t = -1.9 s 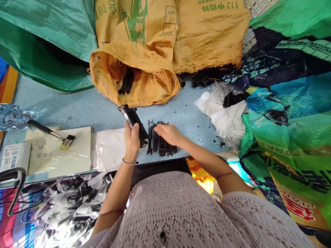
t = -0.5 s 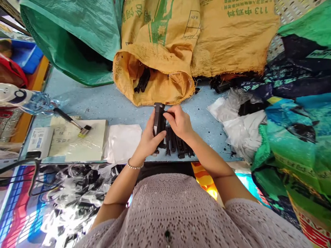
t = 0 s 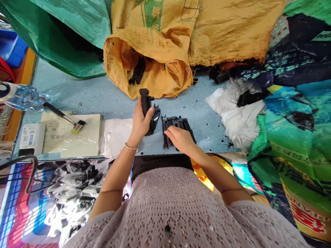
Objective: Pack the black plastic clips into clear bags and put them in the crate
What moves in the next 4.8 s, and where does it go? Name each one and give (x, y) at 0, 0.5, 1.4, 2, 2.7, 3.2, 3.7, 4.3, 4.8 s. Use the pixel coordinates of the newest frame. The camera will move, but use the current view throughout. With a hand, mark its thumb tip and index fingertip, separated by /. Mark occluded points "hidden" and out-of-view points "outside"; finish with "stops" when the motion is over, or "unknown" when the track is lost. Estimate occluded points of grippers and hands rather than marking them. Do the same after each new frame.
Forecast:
black plastic clip pair: (146, 107) (151, 133) (129, 130) (128, 140) hidden hidden hidden hidden hidden
black plastic clip pair: (155, 120) (155, 120) (155, 120) (155, 120) (155, 120) (150, 128) (122, 133) (133, 129) (135, 133)
left hand: (153, 108)/(144, 97) (145, 128)/(148, 121) (119, 141)/(121, 139) (122, 152)/(126, 134) (65, 199)/(58, 207) (128, 145)/(128, 144) (122, 141)/(122, 141) (125, 143)/(125, 133) (125, 140)/(124, 129)
right hand: (163, 134)/(166, 136) (163, 142)/(162, 128) (132, 134)/(130, 135) (134, 140)/(133, 144) (165, 129)/(165, 119) (161, 131)/(159, 123) (131, 138)/(132, 136) (141, 136)/(137, 126) (141, 138)/(139, 139)

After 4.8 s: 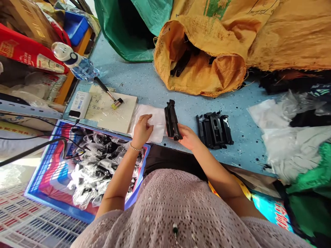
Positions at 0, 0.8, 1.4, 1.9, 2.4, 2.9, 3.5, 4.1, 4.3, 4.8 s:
black plastic clip pair: (172, 121) (163, 121) (92, 170) hidden hidden hidden hidden hidden hidden hidden
black plastic clip pair: (202, 131) (202, 131) (202, 131) (202, 131) (203, 130) (176, 118) (199, 118) (187, 133) (182, 132) (116, 171)
clear plastic bag: (152, 123) (160, 120) (95, 171) hidden hidden hidden hidden hidden hidden hidden
clear plastic bag: hidden hidden (152, 124) (152, 124) (158, 122) (153, 122) (170, 127) (178, 124) (172, 126) (120, 167)
left hand: (152, 126)/(154, 116) (163, 141)/(172, 130) (87, 171)/(91, 168) (131, 149)/(135, 148) (171, 126)/(168, 127) (167, 124)/(161, 125) (166, 126)/(171, 119) (171, 140)/(181, 127) (167, 143)/(180, 133) (119, 172)/(121, 171)
right hand: (173, 128)/(169, 129) (167, 127)/(167, 128) (168, 127)/(165, 115) (166, 130)/(163, 115) (205, 139)/(208, 131) (177, 126)/(174, 126) (197, 127)/(193, 126) (186, 136)/(182, 135) (181, 135)/(178, 135) (207, 138)/(203, 131)

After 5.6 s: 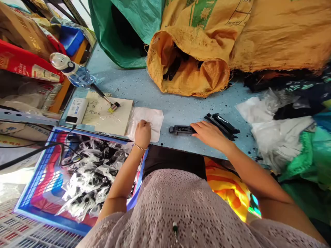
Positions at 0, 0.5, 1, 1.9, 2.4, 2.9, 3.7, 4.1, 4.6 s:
black plastic clip pair: (185, 130) (149, 115) (151, 133) (155, 120) hidden hidden hidden hidden hidden
black plastic clip pair: (225, 125) (225, 125) (225, 125) (225, 125) (221, 125) (207, 119) (162, 118) (155, 132) (160, 120)
clear plastic bag: hidden hidden hidden hidden (146, 125) (146, 125) (146, 123) (148, 122) (161, 119)
left hand: (150, 127)/(151, 129) (145, 125)/(140, 124) (138, 127)/(143, 113) (158, 141)/(163, 132) unknown
right hand: (195, 133)/(190, 128) (155, 122)/(154, 123) (160, 139)/(156, 132) (165, 128)/(163, 130) (228, 126)/(227, 120) (210, 126)/(206, 123) (164, 125)/(163, 126) (161, 138)/(157, 138) (166, 131)/(168, 129)

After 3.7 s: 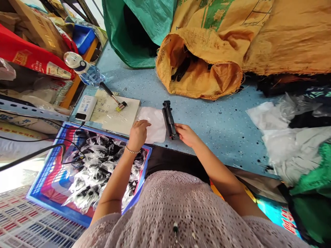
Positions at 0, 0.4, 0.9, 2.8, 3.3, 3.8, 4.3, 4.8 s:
black plastic clip pair: (169, 120) (162, 134) (168, 122) hidden hidden hidden hidden hidden
clear plastic bag: (152, 124) (155, 122) (168, 120) hidden hidden hidden hidden hidden
yellow woven sack: (202, 51) (202, 51) (202, 51) hidden hidden (206, 32) stops
left hand: (146, 127)/(152, 124) (146, 130)/(153, 118) (169, 146)/(179, 134) unknown
right hand: (171, 127)/(169, 128) (166, 139)/(163, 139) (172, 133)/(175, 131) unknown

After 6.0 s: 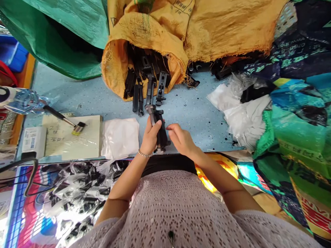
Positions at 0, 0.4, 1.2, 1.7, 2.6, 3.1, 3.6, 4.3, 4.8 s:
black plastic clip pair: hidden hidden hidden hidden (134, 98) (134, 98) (138, 100) (141, 122) (152, 132)
right hand: (171, 129)/(169, 123) (158, 136)/(165, 140) (157, 120)/(163, 124) (149, 142)/(156, 142) (152, 108)/(155, 112) (150, 139)/(154, 144) (134, 98)/(136, 98) (145, 118)/(153, 128) (181, 134)/(176, 125)

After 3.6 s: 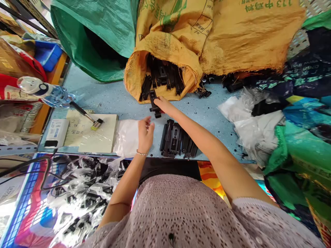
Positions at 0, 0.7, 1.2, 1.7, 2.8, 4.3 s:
black plastic clip pair: (155, 103) (159, 123) (164, 134) (172, 130) (137, 144) hidden
black plastic clip pair: hidden hidden (182, 136) (191, 118) stops
black plastic clip pair: hidden hidden (200, 132) (205, 121) stops
left hand: (155, 121)/(154, 117) (162, 120)/(159, 119) (162, 123)/(163, 125) (162, 128)/(165, 124) (120, 140)/(126, 134) (133, 156)/(134, 156)
right hand: (150, 101)/(151, 102) (161, 120)/(166, 130) (190, 139)/(187, 130) (174, 146)/(172, 135) (149, 144)/(147, 149) (182, 125)/(186, 124)

